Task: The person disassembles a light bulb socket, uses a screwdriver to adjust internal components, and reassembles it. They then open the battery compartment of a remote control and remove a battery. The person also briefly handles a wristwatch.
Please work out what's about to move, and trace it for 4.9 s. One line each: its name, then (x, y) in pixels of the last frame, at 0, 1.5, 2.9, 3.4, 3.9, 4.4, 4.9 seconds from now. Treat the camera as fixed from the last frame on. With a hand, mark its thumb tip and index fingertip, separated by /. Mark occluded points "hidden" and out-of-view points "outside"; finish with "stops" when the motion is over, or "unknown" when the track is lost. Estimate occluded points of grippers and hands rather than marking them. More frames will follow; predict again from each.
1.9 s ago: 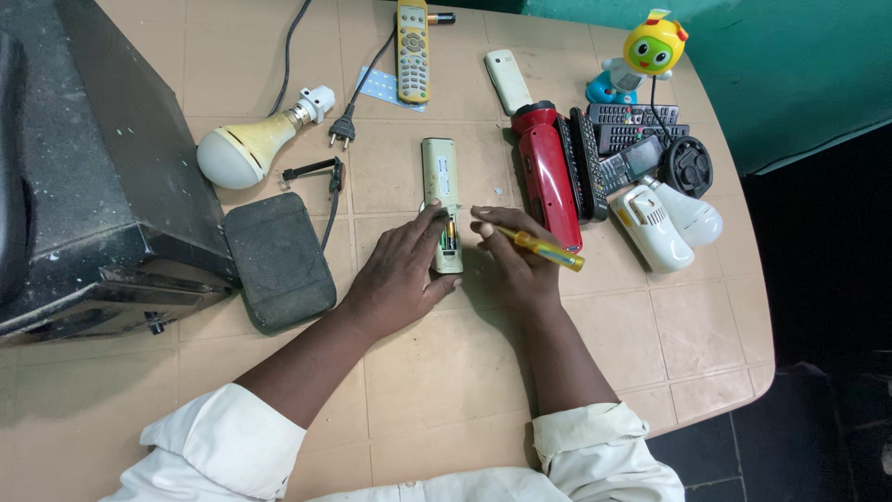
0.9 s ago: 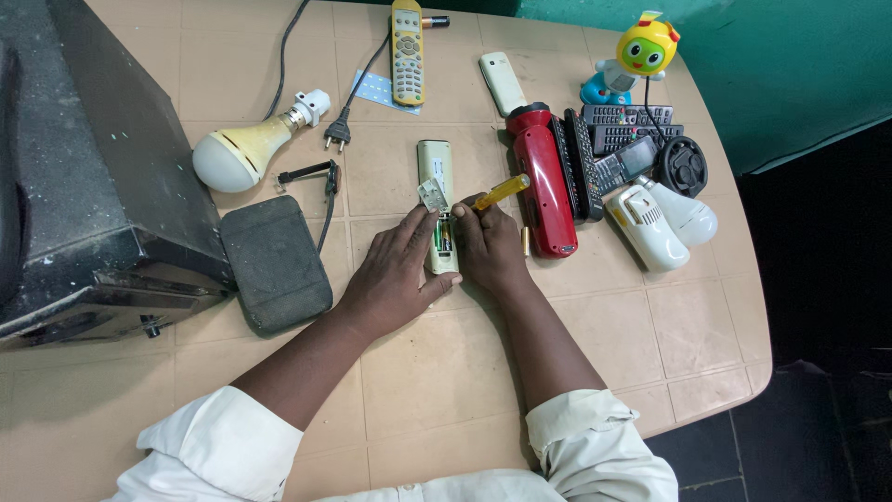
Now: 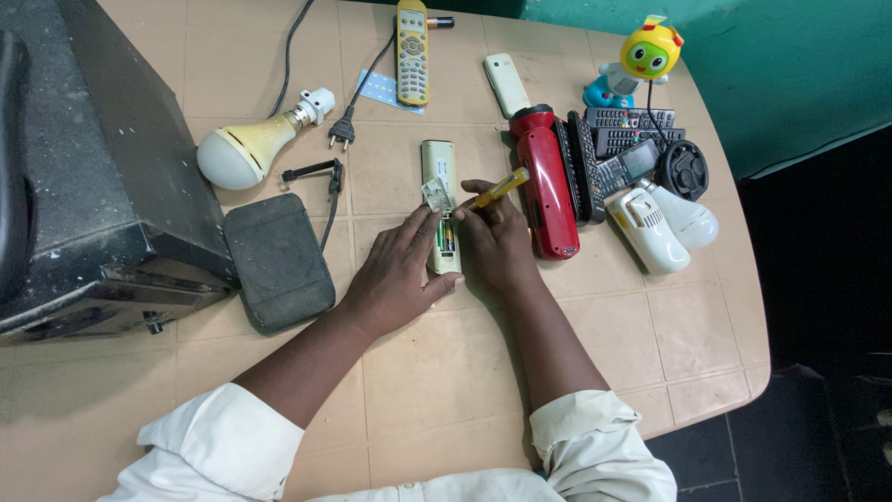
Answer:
yellow-handled screwdriver: (491, 195) (483, 189) (495, 224) (486, 245) (478, 292) (500, 252) (495, 251)
right hand: (458, 213)/(465, 184) (456, 208)/(459, 199) (465, 247)/(466, 241) (457, 260)/(464, 258) (463, 291)/(458, 266) (477, 249)/(484, 244) (476, 257)/(486, 239)

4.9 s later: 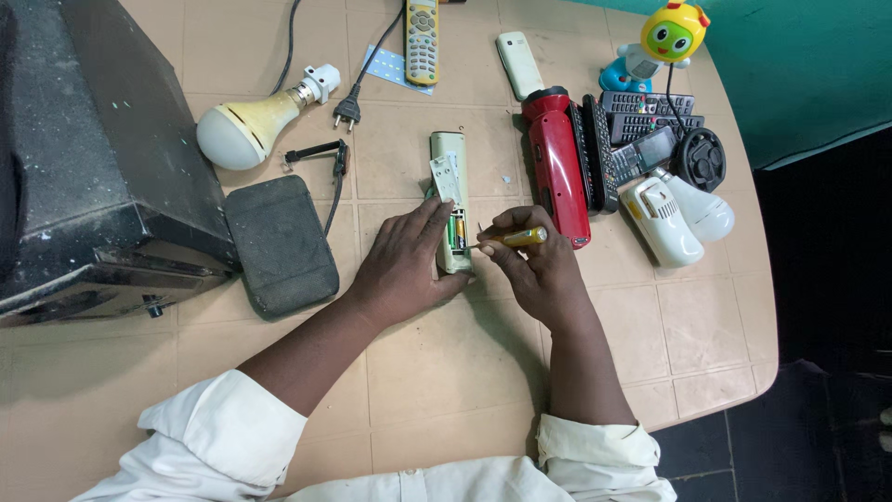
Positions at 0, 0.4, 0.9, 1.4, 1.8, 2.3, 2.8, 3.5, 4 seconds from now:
yellow-handled screwdriver: (509, 240) (497, 242) (494, 262) (512, 264) (506, 261) (510, 245) (513, 233) (509, 232) (496, 247)
right hand: (489, 246)/(501, 227) (476, 247)/(486, 231) (481, 266)/(479, 247) (492, 256)/(498, 246) (486, 256)/(495, 241) (489, 248)/(490, 231) (494, 233)/(500, 220) (489, 234)/(499, 200) (481, 253)/(479, 235)

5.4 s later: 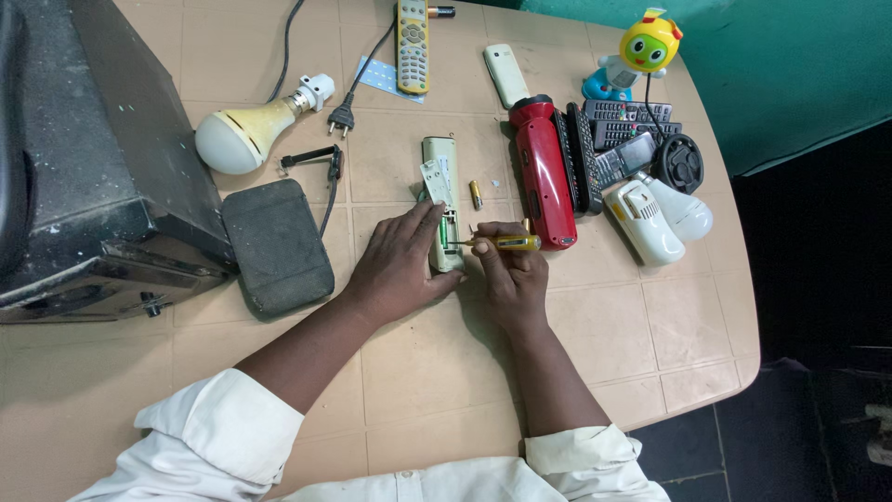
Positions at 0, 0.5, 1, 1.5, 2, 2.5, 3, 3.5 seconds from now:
off-white remote control: (442, 204) (443, 204) (452, 202) (455, 204) stops
left hand: (457, 281)/(434, 202) (455, 280)/(436, 201) (453, 284)/(439, 204) (456, 285)/(445, 208) (454, 282)/(445, 227) (457, 284)/(444, 235) stops
right hand: (480, 242)/(483, 231) (467, 238)/(472, 227) (468, 255)/(468, 248) (486, 239)/(480, 237) (465, 252)/(467, 246) (465, 263)/(468, 251) (478, 243)/(476, 241) (473, 241)/(473, 239)

